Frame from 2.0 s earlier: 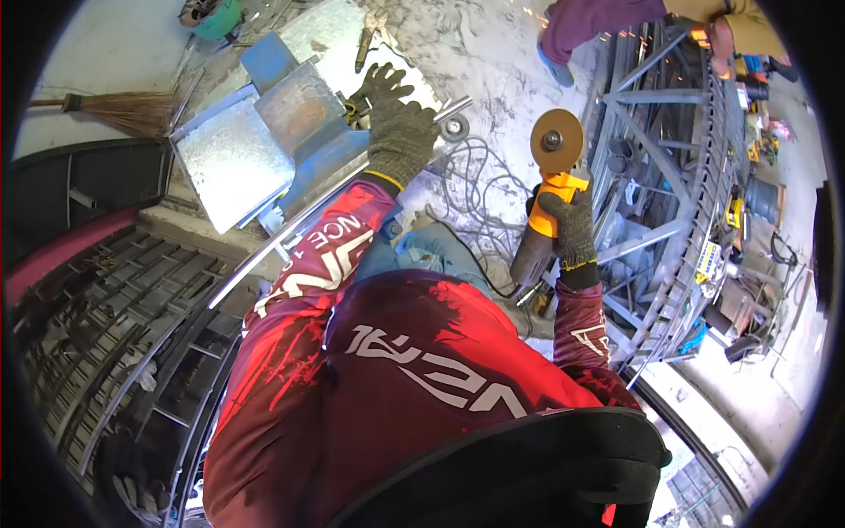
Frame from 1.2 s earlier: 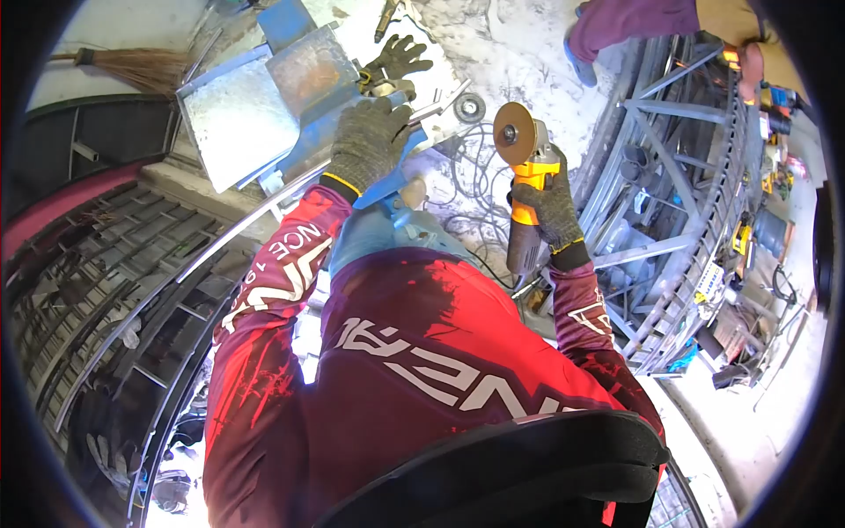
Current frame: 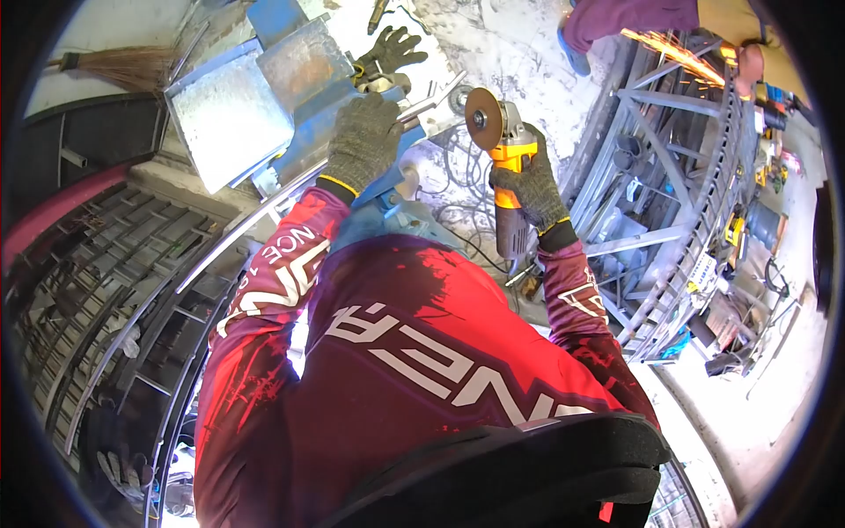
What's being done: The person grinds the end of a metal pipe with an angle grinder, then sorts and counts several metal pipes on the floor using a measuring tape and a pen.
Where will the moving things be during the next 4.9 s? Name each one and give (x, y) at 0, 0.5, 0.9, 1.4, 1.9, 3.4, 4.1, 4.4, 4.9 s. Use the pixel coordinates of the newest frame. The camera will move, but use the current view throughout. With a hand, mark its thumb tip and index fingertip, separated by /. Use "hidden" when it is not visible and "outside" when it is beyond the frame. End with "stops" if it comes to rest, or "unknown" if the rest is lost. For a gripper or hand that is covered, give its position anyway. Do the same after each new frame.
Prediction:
yellow angle grinder: (508, 164) (501, 162) (493, 161) (487, 159) hidden (487, 155) stops
right hand: (493, 176)/(516, 129) (487, 176)/(507, 127) (477, 173)/(498, 122) (471, 173)/(493, 123) unknown

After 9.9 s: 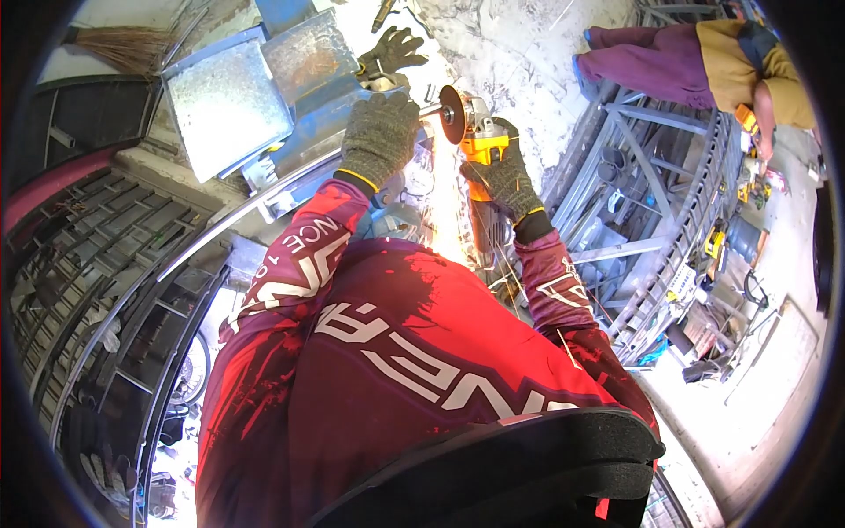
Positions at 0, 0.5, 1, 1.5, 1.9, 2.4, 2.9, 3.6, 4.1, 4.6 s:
yellow angle grinder: (483, 156) (482, 156) (480, 158) (479, 160) (478, 163) (475, 165) (474, 162) (481, 182) (474, 171) (475, 159)
right hand: (463, 169)/(490, 122) (463, 170)/(491, 124) (464, 170)/(490, 123) (462, 174)/(490, 126) (460, 177)/(487, 131) (457, 178)/(483, 134) (456, 175)/(484, 133) (464, 193)/(491, 153) (458, 184)/(488, 140) (459, 173)/(491, 127)

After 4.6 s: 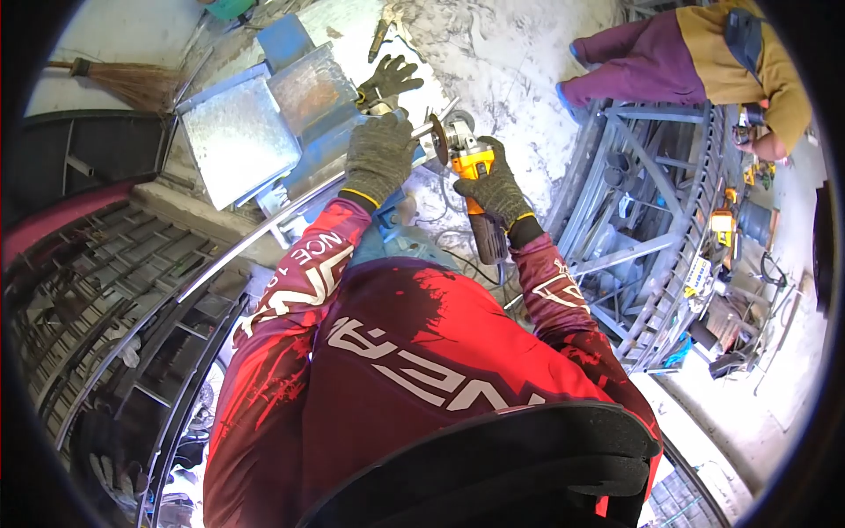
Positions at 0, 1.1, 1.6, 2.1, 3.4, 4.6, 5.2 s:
yellow angle grinder: (473, 172) (498, 218) (500, 215) (500, 227) stops
long shiny metal pipe: (306, 195) (313, 184) (324, 180) (278, 189) (260, 189) (264, 190) (282, 176)
left hand: (413, 143)/(403, 132) (352, 166)/(345, 155) (361, 152)/(352, 139) (335, 166)/(327, 156) (347, 162)/(339, 154) (331, 163)/(321, 157) (357, 141)/(348, 133)
right hand: (458, 186)/(484, 140) (485, 223)/(509, 193) (487, 223)/(512, 189) (488, 234)/(511, 202) stops

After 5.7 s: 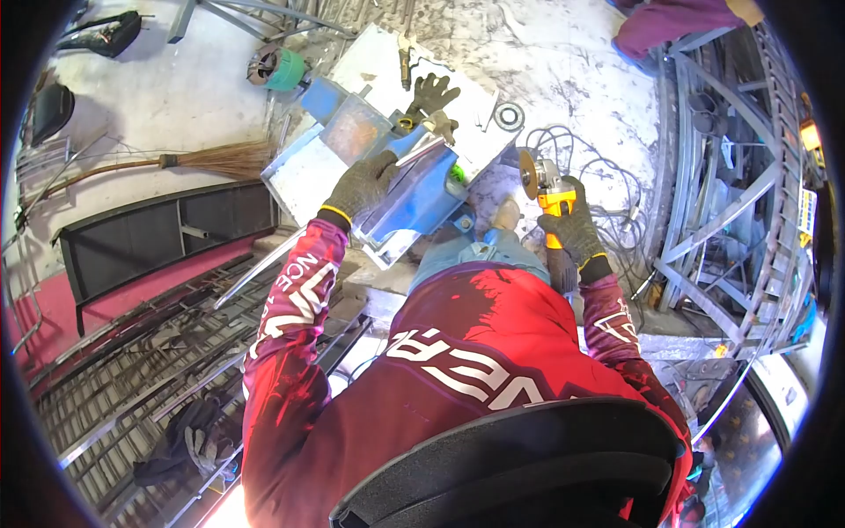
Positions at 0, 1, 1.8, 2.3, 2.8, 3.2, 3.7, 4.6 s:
yellow angle grinder: (554, 209) (549, 209) (542, 204) (531, 195) (525, 187) (523, 184) (518, 177) (556, 190)
long shiny metal pipe: (338, 206) (310, 211) (348, 203) (381, 200) (380, 205) (376, 207) (374, 205) (409, 173)
left hand: (396, 168)/(392, 163) (386, 174)/(379, 168) (406, 170)/(403, 169) (430, 168)/(424, 160) (434, 170)/(425, 168) (435, 172)/(427, 168) (435, 171)/(427, 166) (448, 155)/(444, 150)
right hand: (543, 219)/(563, 180) (537, 222)/(555, 181) (532, 214)/(548, 173) (520, 206)/(536, 162) (512, 198)/(528, 155) (510, 195)/(526, 151) (507, 190)/(527, 146) (541, 200)/(567, 159)

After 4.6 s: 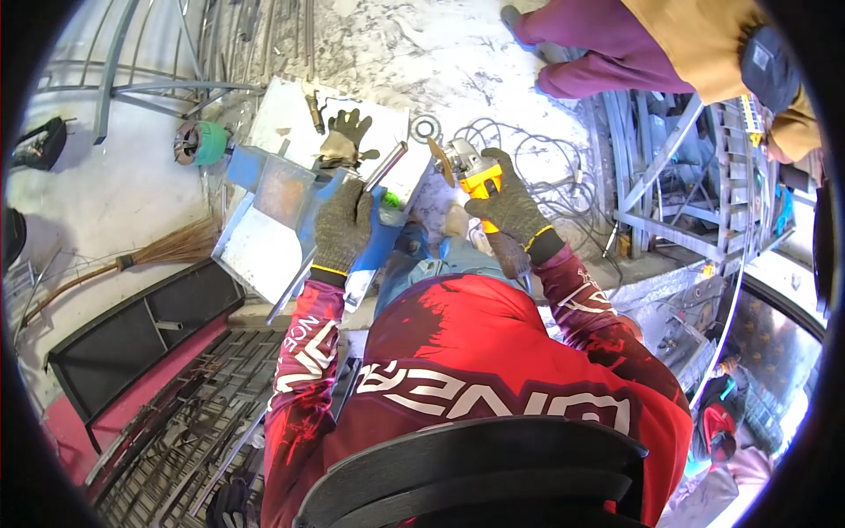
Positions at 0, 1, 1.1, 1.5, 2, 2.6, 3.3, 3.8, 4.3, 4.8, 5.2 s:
yellow angle grinder: (483, 191) (493, 197) (492, 197) (486, 196) (478, 193) (473, 191) (468, 190) (449, 180) (422, 184) stops
long shiny metal pipe: (338, 222) (335, 232) (335, 231) (332, 221) (332, 219) (323, 228) (316, 230) (306, 220) stops
left hand: (369, 194)/(365, 189) (386, 208)/(377, 195) (384, 207)/(377, 194) (372, 189)/(369, 179) (374, 187)/(371, 177) (372, 187)/(369, 177) (367, 186)/(364, 178) (336, 189)/(336, 181) (330, 190)/(338, 176) (335, 187)/(337, 184) (331, 187)/(334, 182)
right hand: (471, 206)/(486, 157) (480, 211)/(495, 163) (481, 211)/(494, 163) (474, 209)/(487, 159) (463, 206)/(480, 157) (458, 205)/(473, 151) (454, 206)/(466, 151) (437, 195)/(443, 139) (410, 202)/(411, 151) (409, 201)/(410, 156) (409, 202)/(413, 160)

